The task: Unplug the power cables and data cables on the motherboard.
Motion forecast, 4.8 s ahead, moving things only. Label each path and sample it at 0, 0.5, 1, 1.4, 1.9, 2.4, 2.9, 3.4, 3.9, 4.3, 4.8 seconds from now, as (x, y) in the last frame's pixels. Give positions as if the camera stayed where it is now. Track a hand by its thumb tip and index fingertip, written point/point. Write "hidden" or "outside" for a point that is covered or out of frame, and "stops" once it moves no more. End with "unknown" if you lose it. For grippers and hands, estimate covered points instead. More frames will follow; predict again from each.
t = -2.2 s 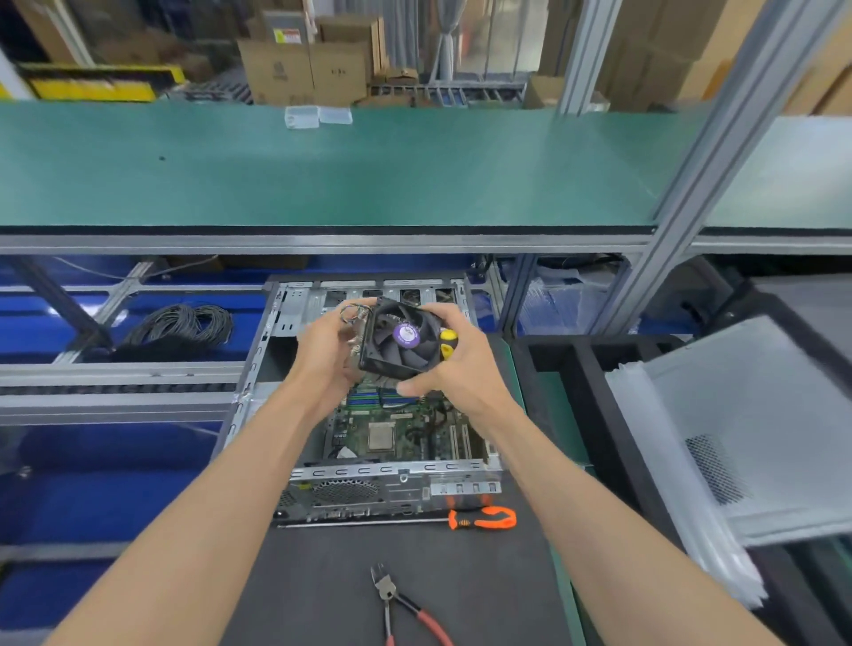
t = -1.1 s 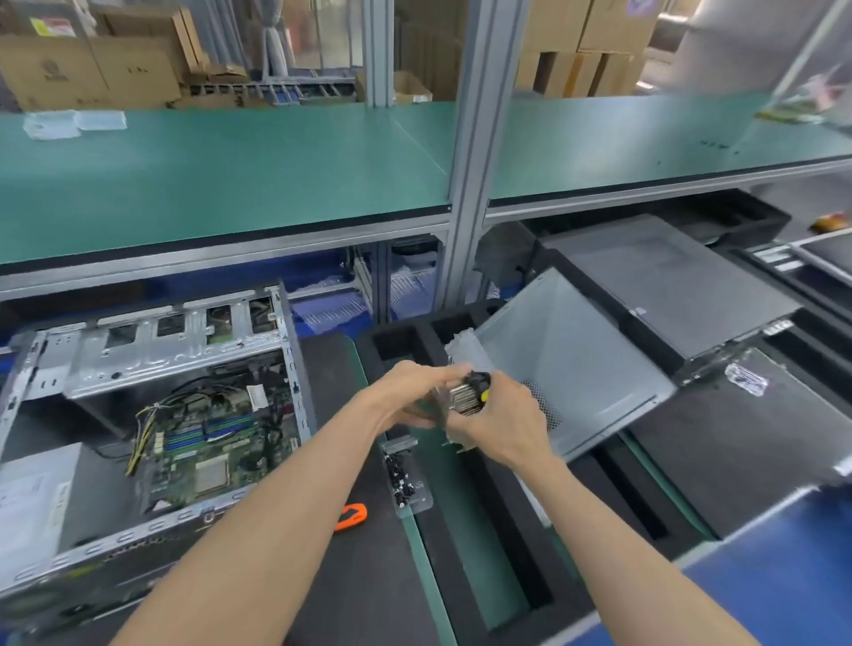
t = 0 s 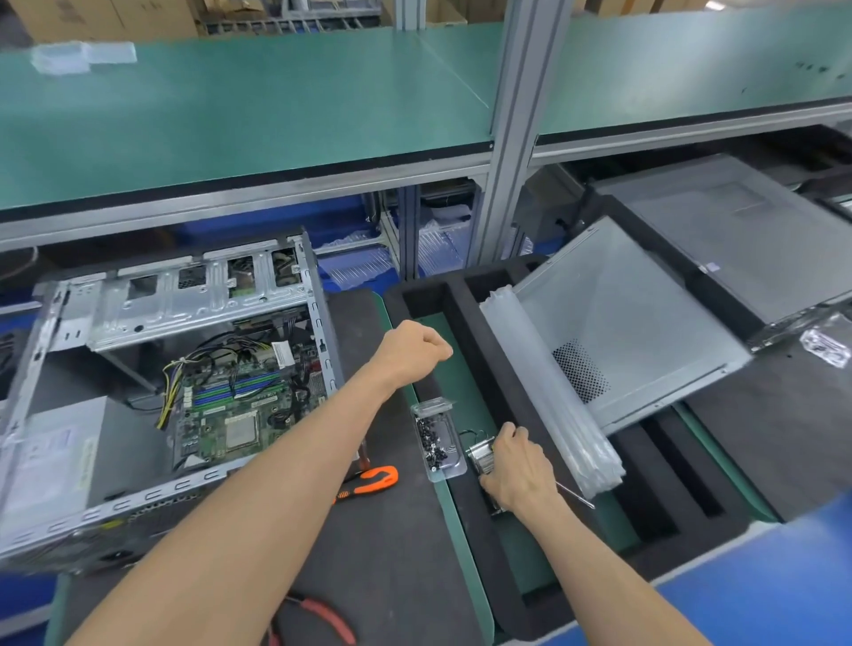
yellow screwdriver: (564, 490) (488, 346) (309, 288) (298, 340) (289, 417) (291, 381) (289, 387) (290, 390) (308, 423) (287, 403) (280, 387)
black cable with white label: (293, 373) (293, 373) (293, 373) (293, 373) (286, 347) (288, 339) (291, 338) (296, 340) (252, 370) (229, 380) (250, 394)
left hand: (445, 347)/(450, 352) (427, 333)/(435, 341) (240, 347)/(249, 350) (233, 367)/(245, 358) (277, 319)/(276, 340) (281, 314)/(276, 333) (286, 309)/(290, 329) (297, 312)/(291, 327) (227, 307)/(248, 317) (186, 315)/(204, 336) (220, 387)/(250, 366)
right hand: (487, 471)/(503, 442) (492, 370)/(489, 354) (305, 302)/(310, 290) (294, 356)/(290, 342) (281, 362)/(294, 337) (273, 359)/(266, 352) (278, 375)/(271, 358) (283, 373)/(272, 357) (270, 383)/(292, 340) (269, 388)/(260, 370) (263, 370)/(259, 370)

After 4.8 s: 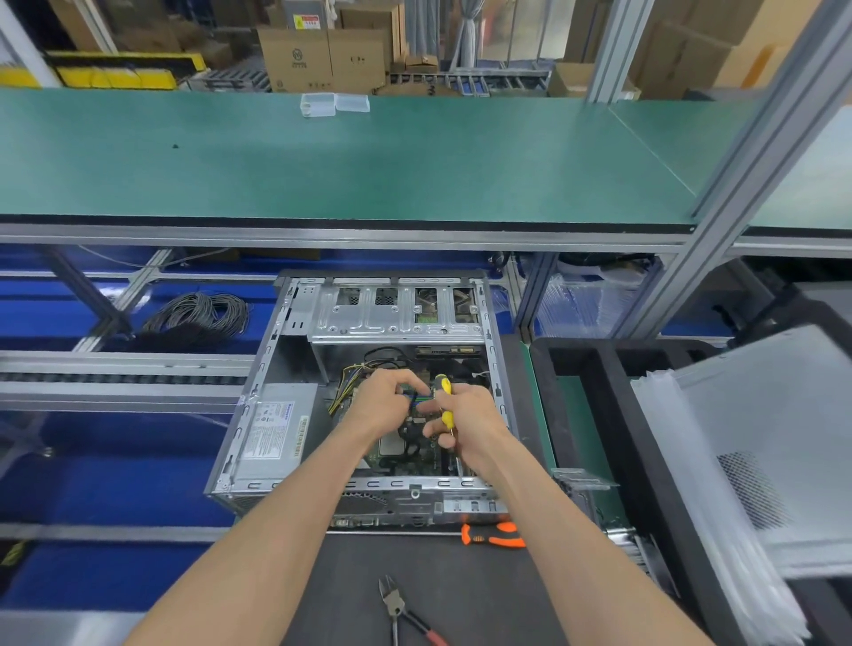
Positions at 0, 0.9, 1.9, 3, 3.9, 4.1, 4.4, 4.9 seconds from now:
yellow screwdriver: (447, 416) (410, 413) (463, 580) stops
red-handled cutting pliers: (402, 617) (402, 617) (405, 631) (460, 418) (490, 376) (490, 378) (475, 385) (472, 380)
black cable with white label: (415, 413) (410, 440) (405, 423) (401, 430) (413, 416) (426, 435) (430, 439) (427, 379)
left hand: (398, 400)/(428, 389) (411, 428)/(413, 410) (394, 443)/(408, 408) (402, 414)/(402, 406) (414, 441)/(420, 391) (407, 427)/(442, 403) (411, 432)/(416, 428) (413, 389)/(415, 398)
right hand: (439, 397)/(432, 394) (420, 426)/(419, 426) (404, 644)/(431, 619) (454, 429)/(487, 450) (522, 332)/(464, 379) (512, 335)/(448, 369) (475, 369)/(445, 353) (458, 399)/(435, 373)

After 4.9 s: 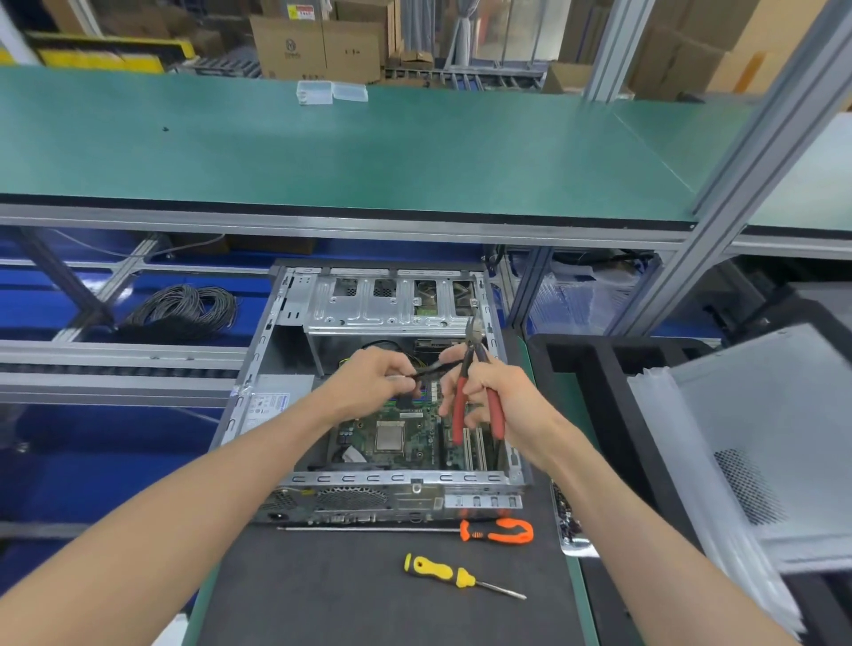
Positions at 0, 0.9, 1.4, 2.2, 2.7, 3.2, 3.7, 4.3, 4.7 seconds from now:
red-handled cutting pliers: (474, 373) (450, 374) (446, 386) (436, 381) (432, 381) (429, 383) (435, 388) (448, 358) (444, 358)
left hand: (413, 381)/(415, 391) (412, 371)/(429, 356) (418, 373)/(421, 356) (416, 375)/(422, 358) (415, 374)/(421, 358) (415, 377)/(423, 361) (410, 369)/(421, 357) (420, 374)/(426, 366) (419, 370)/(432, 369)
right hand: (464, 391)/(438, 365) (432, 401)/(434, 389) (445, 411)/(461, 385) (444, 418)/(456, 399) (438, 416)/(450, 402) (435, 410)/(446, 390) (452, 404)/(458, 389) (425, 373)/(439, 377) (437, 376)/(441, 375)

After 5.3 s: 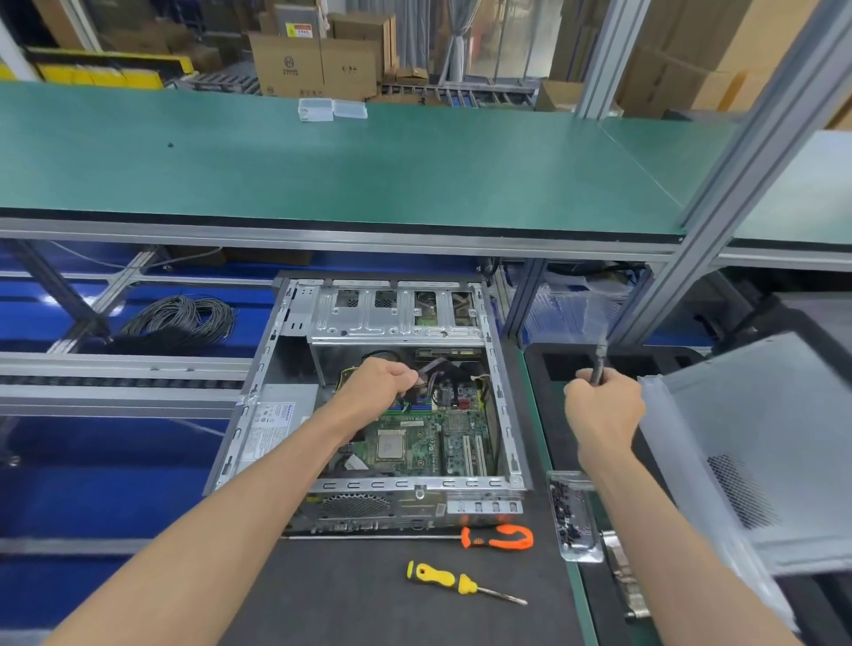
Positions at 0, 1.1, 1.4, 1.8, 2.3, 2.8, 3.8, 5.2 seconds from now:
red-handled cutting pliers: (598, 369) (467, 405) (498, 399) (480, 415) (456, 396) (459, 373) (440, 387) (434, 385)
black cable with white label: (433, 378) (422, 421) (444, 409) (420, 423) (413, 440) (417, 424) stops
left hand: (412, 369)/(419, 395) (401, 365)/(406, 383) (401, 366)/(407, 387) (425, 386)/(395, 430) (419, 425)/(414, 408) (408, 414)/(402, 399) (400, 374)/(390, 380) (401, 378)/(391, 380)
right hand: (578, 388)/(574, 375) (439, 410)/(440, 397) (482, 392)/(479, 382) (455, 418)/(458, 399) (452, 415)/(449, 414) (453, 394)/(447, 390) (438, 405)/(433, 405) (434, 409)/(444, 396)

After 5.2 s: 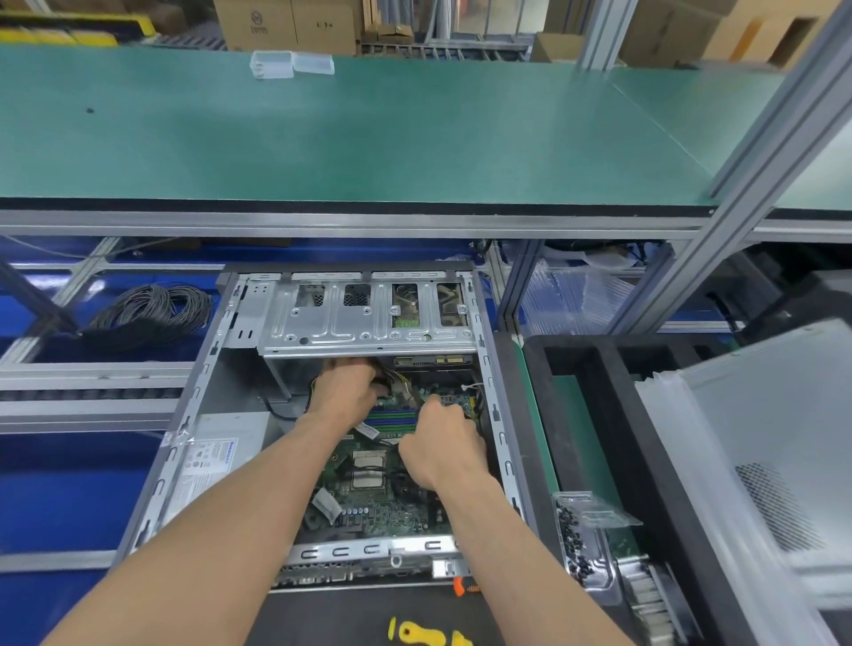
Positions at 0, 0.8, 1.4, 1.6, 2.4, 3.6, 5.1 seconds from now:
left hand: (381, 386)/(370, 389) (363, 396)/(354, 393) (365, 386)/(365, 376) (361, 385)/(364, 380) (377, 390)/(380, 393) (386, 384)/(384, 381) (383, 386)/(378, 395)

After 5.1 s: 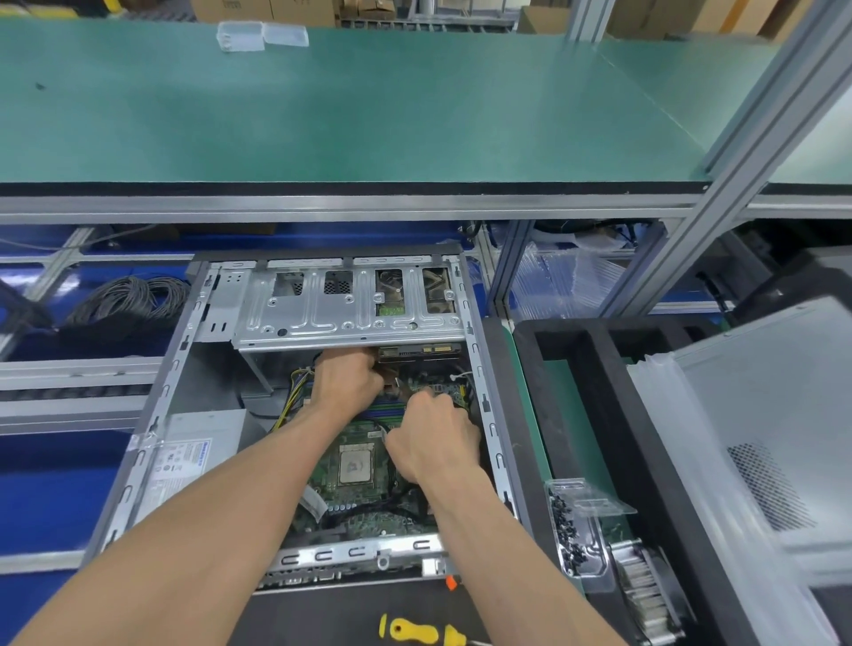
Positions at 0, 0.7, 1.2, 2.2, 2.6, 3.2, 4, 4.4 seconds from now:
red-handled cutting pliers: (401, 390) (404, 388) (405, 389) (405, 393) (406, 395) (399, 399) (406, 405) (430, 403)
black cable with white label: (386, 446) (386, 446) (386, 446) (386, 446) (386, 446) (386, 446) (384, 413) (373, 380)
yellow and black power cable bundle: (301, 384) (309, 375) (309, 379) (276, 374) (276, 370) (286, 368) stops
left hand: (370, 377)/(364, 387) (378, 374)/(362, 385) (368, 386)/(360, 398) (339, 353)/(329, 349) (308, 363)/(304, 353) (327, 400)/(327, 386) (326, 418)/(356, 410) (383, 431)/(395, 397)
right hand: (400, 421)/(424, 401) (407, 419)/(426, 396) (405, 419)/(425, 397) (407, 423)/(425, 399) (405, 421)/(426, 400) (388, 436)/(415, 419) (407, 431)/(420, 432) (400, 403)/(402, 398)

